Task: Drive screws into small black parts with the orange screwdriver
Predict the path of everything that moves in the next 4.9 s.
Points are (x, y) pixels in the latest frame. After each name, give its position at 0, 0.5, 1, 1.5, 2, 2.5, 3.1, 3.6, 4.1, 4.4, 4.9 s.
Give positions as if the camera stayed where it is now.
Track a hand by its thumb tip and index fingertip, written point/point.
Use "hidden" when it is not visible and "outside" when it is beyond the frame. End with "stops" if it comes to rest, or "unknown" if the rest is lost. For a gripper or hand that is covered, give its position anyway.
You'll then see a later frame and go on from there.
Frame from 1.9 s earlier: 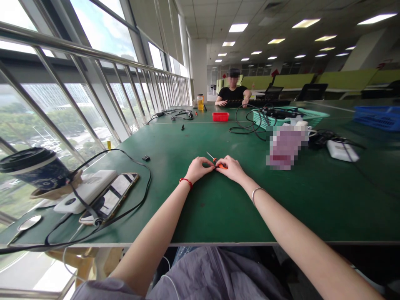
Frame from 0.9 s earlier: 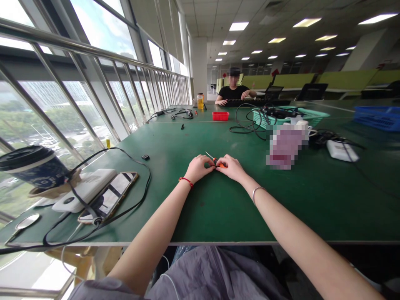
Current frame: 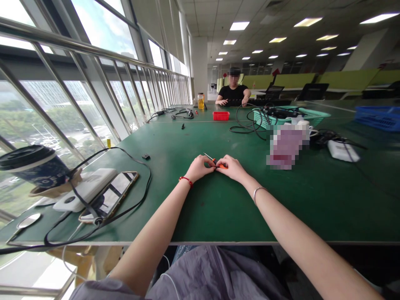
orange and black screwdriver: (219, 163) (218, 164) (219, 165) (219, 166) (219, 165) (224, 155) (224, 160) (225, 157) (239, 156) stops
small black plastic part: (214, 167) (214, 167) (214, 168) (214, 168) (214, 168) (215, 168) (216, 167) (213, 167) (213, 170) (177, 161) (164, 165)
left hand: (214, 168)/(214, 169) (214, 168)/(214, 169) (214, 168)/(214, 169) (213, 167)/(216, 169) (214, 166)/(215, 169) (216, 165)/(218, 166) (216, 167)/(218, 165) (212, 165)/(213, 164) (214, 173)/(214, 172) (182, 164)/(180, 164) (165, 165)/(163, 164)
right hand: (217, 169)/(216, 167) (217, 169)/(216, 168) (217, 169)/(217, 168) (217, 170)/(217, 168) (217, 170)/(217, 168) (227, 161)/(222, 161) (221, 166)/(220, 164) (231, 165)/(224, 160) (241, 163)/(237, 157) stops

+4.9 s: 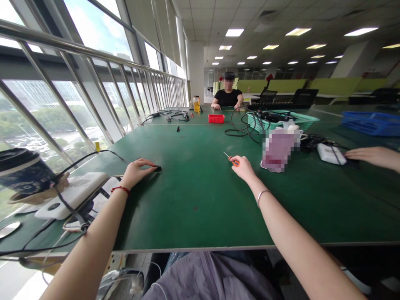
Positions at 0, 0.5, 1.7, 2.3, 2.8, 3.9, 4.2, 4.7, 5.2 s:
small black plastic part: (157, 168) (157, 168) (157, 167) (157, 168) (157, 167) (209, 170) stops
left hand: (158, 169)/(156, 168) (158, 168)/(156, 168) (158, 168)/(155, 168) (158, 168)/(155, 168) (161, 168)/(155, 169) (209, 173)/(212, 171) stops
right hand: (235, 167)/(230, 162) (234, 167)/(229, 162) (233, 168)/(229, 162) (233, 168)/(229, 162) (233, 167)/(229, 162) (230, 150)/(233, 155) stops

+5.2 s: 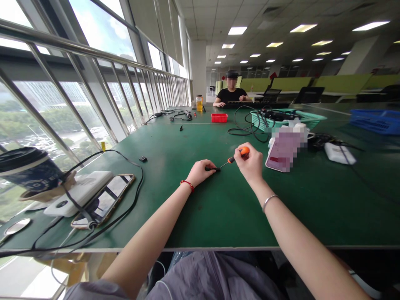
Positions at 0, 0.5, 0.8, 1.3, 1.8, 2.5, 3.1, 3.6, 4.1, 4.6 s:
right hand: (236, 151)/(238, 155) (233, 150)/(236, 152) (231, 151)/(236, 150) (230, 154)/(236, 151) (226, 155)/(232, 151) (225, 157)/(227, 152) (225, 156)/(231, 147) (226, 154)/(228, 154) stops

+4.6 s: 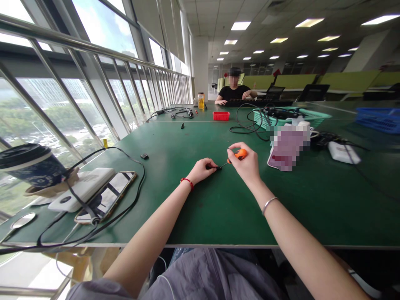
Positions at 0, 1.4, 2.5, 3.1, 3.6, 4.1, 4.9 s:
orange and black screwdriver: (234, 157) (234, 155) (233, 161) (233, 166) hidden hidden (232, 161)
right hand: (229, 151)/(231, 151) (230, 153)/(233, 144) (226, 154)/(233, 143) (225, 163)/(219, 155) unknown

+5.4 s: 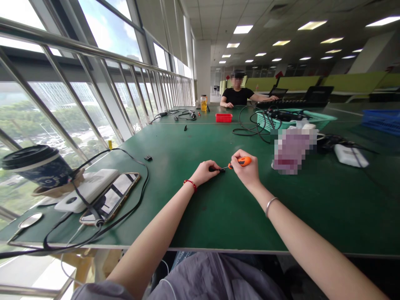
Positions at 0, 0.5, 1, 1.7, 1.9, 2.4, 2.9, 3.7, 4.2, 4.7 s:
right hand: (232, 158)/(235, 165) (231, 159)/(235, 165) (228, 158)/(235, 148) (228, 156)/(233, 151) (228, 157)/(231, 153) (229, 157)/(233, 151) (226, 161)/(229, 152) (225, 162)/(227, 159) stops

